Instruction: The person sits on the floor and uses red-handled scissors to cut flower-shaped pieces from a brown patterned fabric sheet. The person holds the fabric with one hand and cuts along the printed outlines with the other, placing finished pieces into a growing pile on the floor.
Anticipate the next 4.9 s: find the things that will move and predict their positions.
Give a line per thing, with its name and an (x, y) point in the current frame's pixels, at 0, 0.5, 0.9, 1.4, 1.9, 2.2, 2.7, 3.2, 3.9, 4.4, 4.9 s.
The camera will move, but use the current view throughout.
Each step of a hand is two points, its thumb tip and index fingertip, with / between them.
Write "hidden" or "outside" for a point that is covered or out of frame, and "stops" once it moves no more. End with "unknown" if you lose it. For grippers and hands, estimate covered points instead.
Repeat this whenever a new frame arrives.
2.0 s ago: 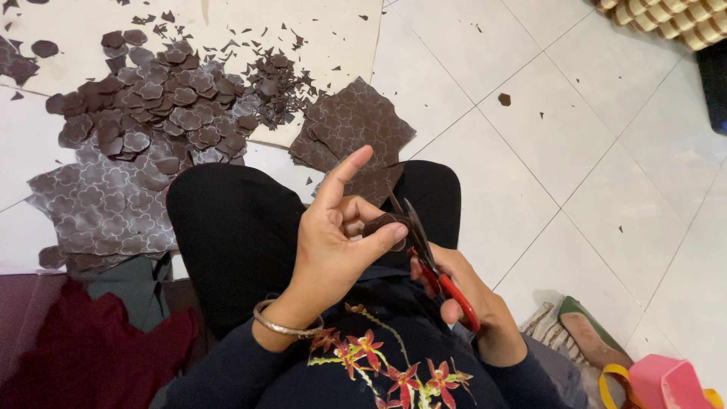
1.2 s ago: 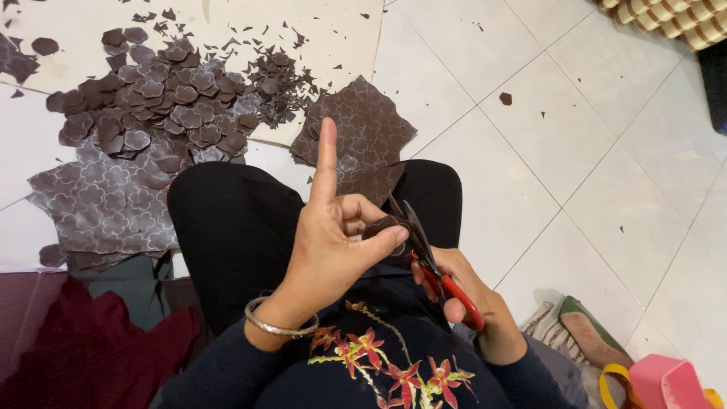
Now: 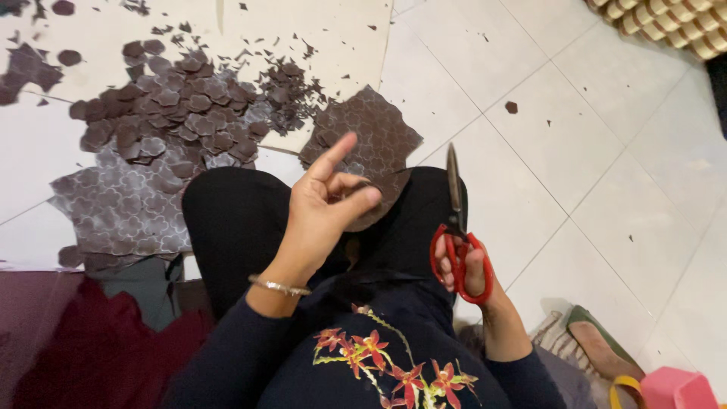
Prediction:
red-handled scissors: (457, 225) (447, 232) (443, 228) (441, 230) (442, 229) (441, 229) (442, 229) (440, 230) (445, 223) (426, 230) (415, 255)
small brown fabric flower piece: (361, 193) (340, 179) (342, 174) (348, 177) (342, 176) (281, 144) hidden hidden hidden hidden hidden
small brown fabric flower piece: (352, 250) (352, 250) (352, 250) (352, 250) (352, 250) (352, 250) (352, 250) (341, 224) (409, 240) (384, 225) (368, 221)
left hand: (376, 195)/(352, 136) (330, 174)/(328, 163) (335, 179)/(324, 169) (332, 182)/(341, 166) (332, 178)/(332, 168) (275, 140)/(269, 135) (353, 210)/(358, 208) (350, 243)/(352, 238) (396, 255)/(406, 251) (389, 227)/(385, 221) (378, 224)/(377, 214)
right hand: (487, 258)/(440, 256) (465, 225)/(433, 249) (459, 224)/(429, 247) (459, 225)/(428, 249) (458, 223)/(429, 248) (458, 225)/(429, 249) (457, 225)/(429, 249) (456, 226)/(427, 250) (421, 258)/(411, 258) (412, 267)/(399, 244) (429, 298)/(395, 262)

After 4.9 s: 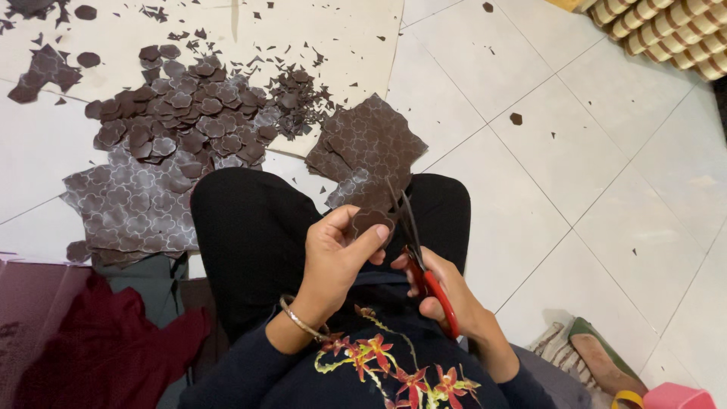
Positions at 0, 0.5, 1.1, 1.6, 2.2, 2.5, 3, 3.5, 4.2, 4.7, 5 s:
red-handled scissors: (418, 261) (416, 266) (418, 275) (422, 279) (419, 277) (421, 277) (429, 262) (427, 270) (425, 277) stops
small brown fabric flower piece: (373, 226) (376, 231) (379, 241) (378, 244) (379, 240) (382, 240) (385, 241) (386, 240) (386, 245) stops
left hand: (382, 229)/(381, 219) (388, 234)/(383, 239) (391, 244)/(387, 249) (391, 251)/(383, 256) (394, 243)/(388, 251) (396, 243)/(390, 251) (396, 247)/(391, 238) (396, 251)/(393, 245) (397, 249)/(386, 260) stops
right hand: (431, 305)/(398, 267) (435, 313)/(396, 266) (455, 320)/(404, 286) (460, 328)/(421, 298) (459, 322)/(412, 295) (457, 318)/(419, 298) (459, 311)/(415, 276) (463, 321)/(412, 283) (462, 326)/(410, 288) (462, 323)/(416, 296) (467, 323)/(417, 292)

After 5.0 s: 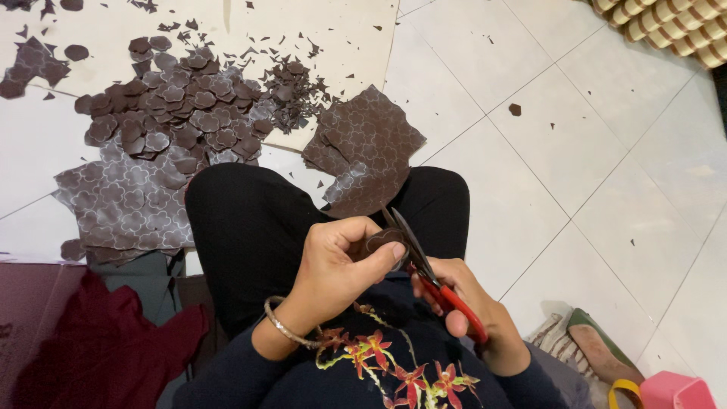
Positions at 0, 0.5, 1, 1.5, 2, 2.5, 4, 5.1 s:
red-handled scissors: (427, 275) (434, 253) (427, 269) (421, 268) (424, 273) (424, 270) (420, 259) (419, 267)
small brown fabric flower piece: (386, 243) (383, 236) (380, 228) (381, 232) (381, 233) (383, 233) (379, 223) (384, 229)
left hand: (397, 249)/(387, 260) (395, 243)/(388, 230) (389, 235)/(391, 233) (392, 238)/(388, 241) (393, 238)/(390, 244) (394, 238)/(391, 245) (389, 223)/(388, 215) (391, 230)/(386, 230)
right hand: (468, 319)/(417, 287) (464, 309)/(422, 278) (454, 315)/(406, 273) (458, 315)/(411, 286) (466, 309)/(420, 296) (452, 305)/(421, 295) (438, 296)/(404, 269) (445, 306)/(398, 274)

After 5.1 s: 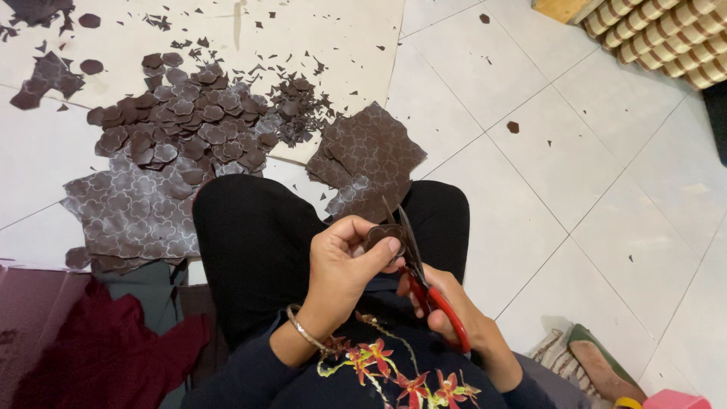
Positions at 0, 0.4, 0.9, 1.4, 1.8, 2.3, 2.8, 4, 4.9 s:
red-handled scissors: (419, 277) (418, 278) (425, 279) (423, 278) (431, 267) (426, 278) (430, 284) (433, 287) (437, 261)
small brown fabric flower piece: (385, 240) (385, 243) (384, 247) (381, 238) (382, 232) (386, 236) (385, 241) (383, 242) (364, 209)
left hand: (392, 240)/(387, 240) (393, 242)/(389, 242) (394, 249)/(390, 245) (388, 236)/(388, 235) (389, 237)/(391, 230) (393, 245)/(391, 228) (395, 249)/(390, 232) (391, 251)/(390, 239) (367, 213)/(368, 201)
right hand: (444, 316)/(398, 285) (447, 319)/(403, 292) (460, 322)/(419, 298) (447, 325)/(415, 292) (453, 314)/(412, 283) (452, 322)/(413, 293) (462, 326)/(427, 303) (463, 329)/(438, 310) (456, 304)/(419, 283)

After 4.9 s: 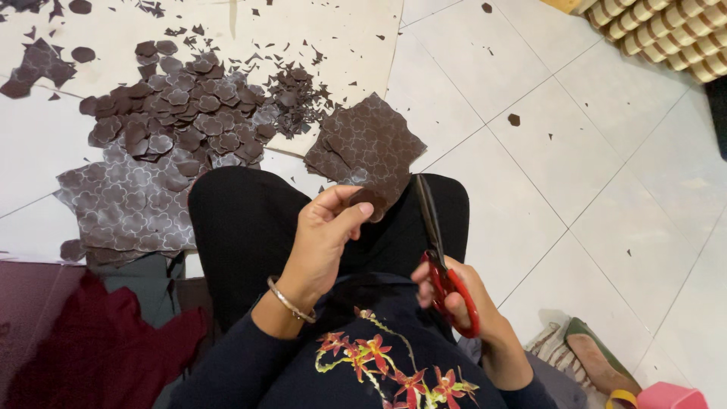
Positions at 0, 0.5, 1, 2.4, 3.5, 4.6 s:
red-handled scissors: (437, 257) (421, 265) (416, 265) (441, 250) (497, 217) (429, 269)
small brown fabric flower piece: (365, 204) (370, 212) (381, 218) hidden hidden hidden
brown flower-patterned fabric sheet: (373, 174) (373, 174) (373, 174) (373, 174) (428, 235) (340, 167)
left hand: (368, 208)/(369, 196) (376, 219)/(368, 198) (373, 216)/(380, 203) (342, 241)/(349, 201) (357, 230)/(353, 208) (326, 192)/(351, 180)
right hand: (456, 301)/(418, 278) (431, 302)/(401, 272) (422, 299)/(396, 274) (445, 274)/(425, 265) (450, 242)/(447, 219) (428, 301)/(416, 286)

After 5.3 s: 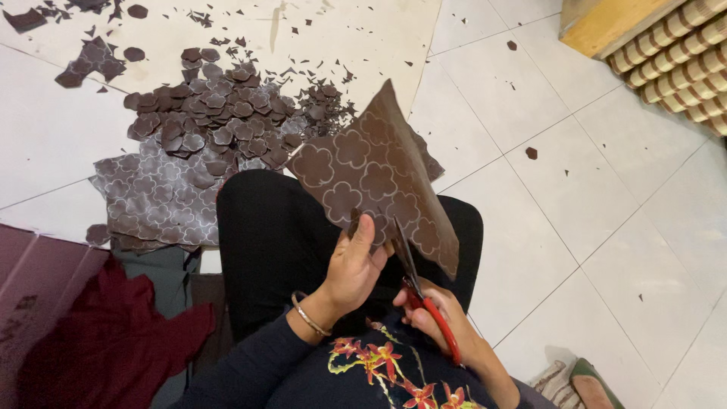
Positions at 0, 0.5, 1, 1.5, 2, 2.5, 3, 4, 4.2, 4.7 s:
red-handled scissors: (413, 285) (413, 284) (413, 290) (406, 297) (403, 292) (416, 286) (420, 291) (426, 290) (427, 290) (434, 293)
brown flower-patterned fabric sheet: (377, 180) (384, 187) (387, 189) (412, 196) (418, 191) (394, 190) (394, 193) (400, 194) (402, 194) (407, 198)
left hand: (363, 219)/(385, 202) (370, 231)/(390, 208) (368, 233)/(393, 214) (351, 232)/(385, 222) (356, 228)/(389, 220) (380, 237)/(401, 222) (382, 241)/(402, 223) (384, 246)/(414, 227) (385, 247)/(413, 230) (389, 248)/(419, 234)
right hand: (414, 313)/(401, 304) (417, 317)/(398, 304) (416, 322)/(400, 306) (404, 329)/(396, 307) (404, 321)/(395, 303) (428, 322)/(398, 306) (431, 326)/(408, 312) (446, 329)/(425, 321) (446, 329)/(429, 321) (454, 332)/(423, 309)

